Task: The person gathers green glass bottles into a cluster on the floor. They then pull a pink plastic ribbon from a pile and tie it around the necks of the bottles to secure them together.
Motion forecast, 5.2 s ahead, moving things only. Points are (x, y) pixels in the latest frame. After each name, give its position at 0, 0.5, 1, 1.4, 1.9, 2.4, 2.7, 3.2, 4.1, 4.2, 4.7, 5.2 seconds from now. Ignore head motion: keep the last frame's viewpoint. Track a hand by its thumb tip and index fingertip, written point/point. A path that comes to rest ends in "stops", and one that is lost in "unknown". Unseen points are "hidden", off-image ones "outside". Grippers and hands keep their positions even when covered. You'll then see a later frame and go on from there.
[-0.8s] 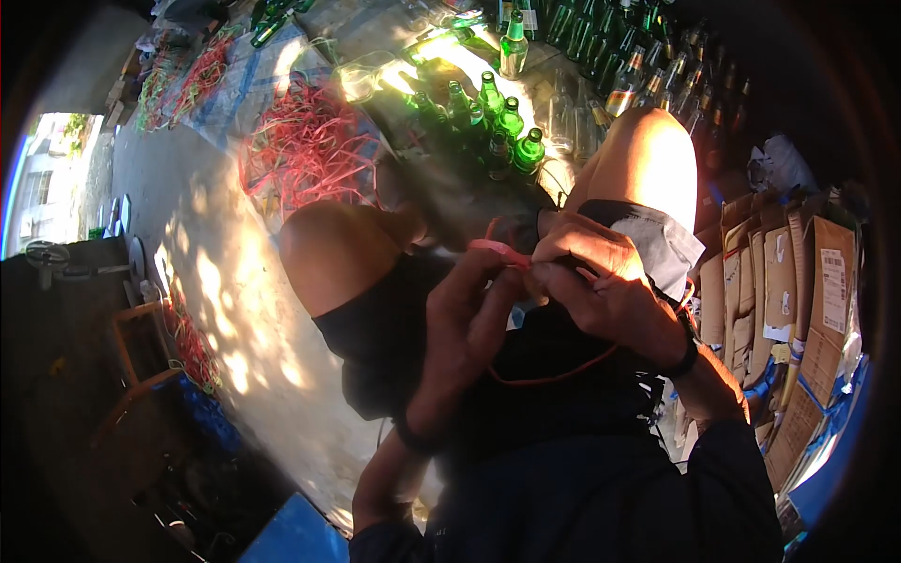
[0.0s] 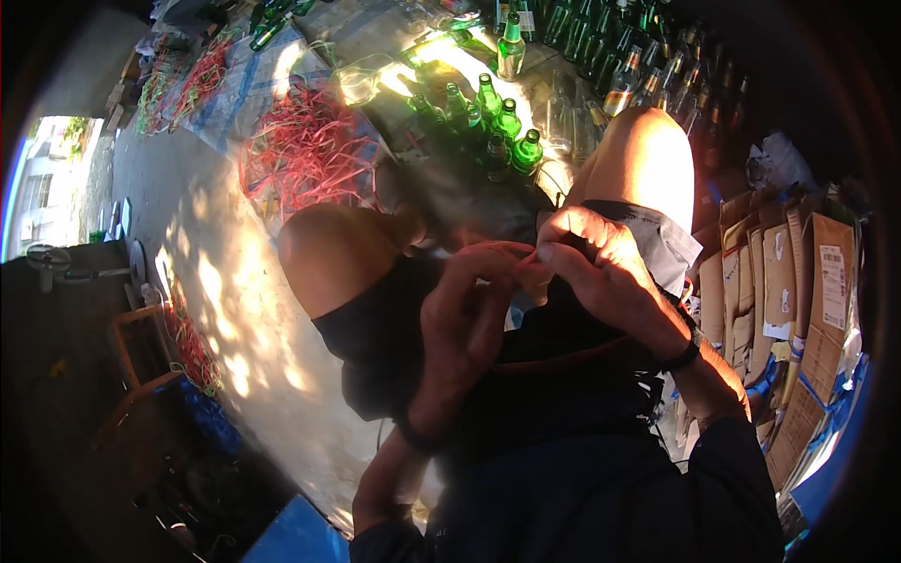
pink plastic ribbon: (529, 259) (513, 254) (504, 273) (519, 248) (535, 246) (535, 247) (539, 247) (566, 219) (586, 199) (584, 211) (600, 212) (597, 261)
left hand: (500, 274)/(510, 263) (481, 275)/(485, 264) (500, 276)/(497, 259) (504, 275)/(494, 234) (543, 268)/(551, 268) (540, 269)/(548, 284) (538, 272)/(545, 280) (537, 287)/(534, 293) (559, 298)/(558, 288) (571, 289)/(572, 275) (582, 293)/(583, 276) (594, 296)/(599, 282)
right hand: (546, 245)/(549, 251) (549, 234)/(542, 231) (525, 274)/(526, 267) (549, 238)/(548, 251) (547, 267)/(548, 266) (546, 265)/(548, 268) (551, 248)/(549, 259) (606, 179)/(592, 187) (628, 174)/(619, 190) (626, 186)/(617, 199) (625, 236)/(622, 232) (620, 288)/(607, 265)

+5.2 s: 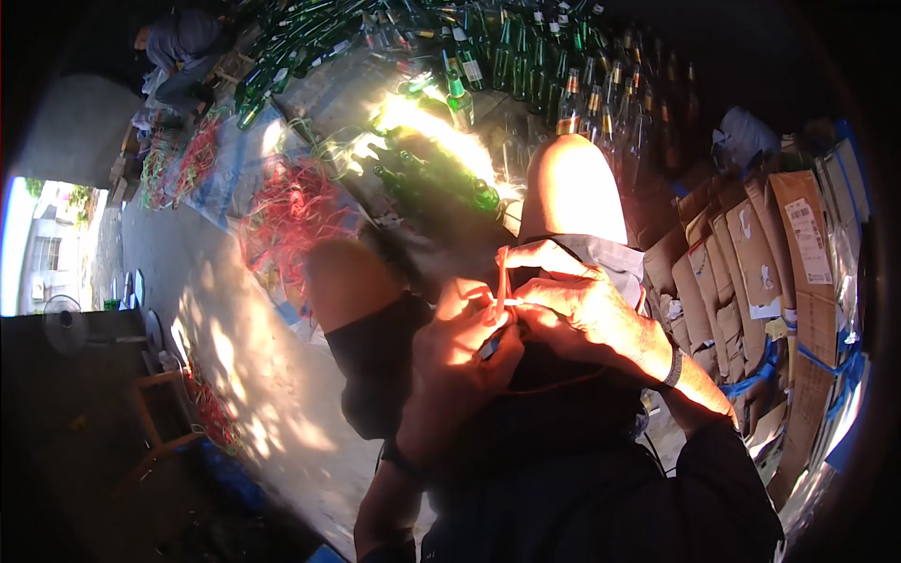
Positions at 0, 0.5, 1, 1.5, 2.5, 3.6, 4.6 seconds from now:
pink plastic ribbon: (503, 291) (495, 233) (477, 182) (472, 179) (475, 212) (490, 140) (462, 95)
left hand: (509, 322)/(509, 308) (472, 321)/(472, 320) (436, 301)/(445, 299) (409, 290)/(418, 286) (329, 275)/(341, 275) (315, 226)/(329, 234) (377, 147)/(386, 149)
right hand: (529, 310)/(508, 293) (556, 241)/(543, 254) (609, 176)/(587, 194) (610, 180)/(591, 203) (661, 163)/(648, 166) (678, 105)/(676, 109) (558, 142)/(553, 145)

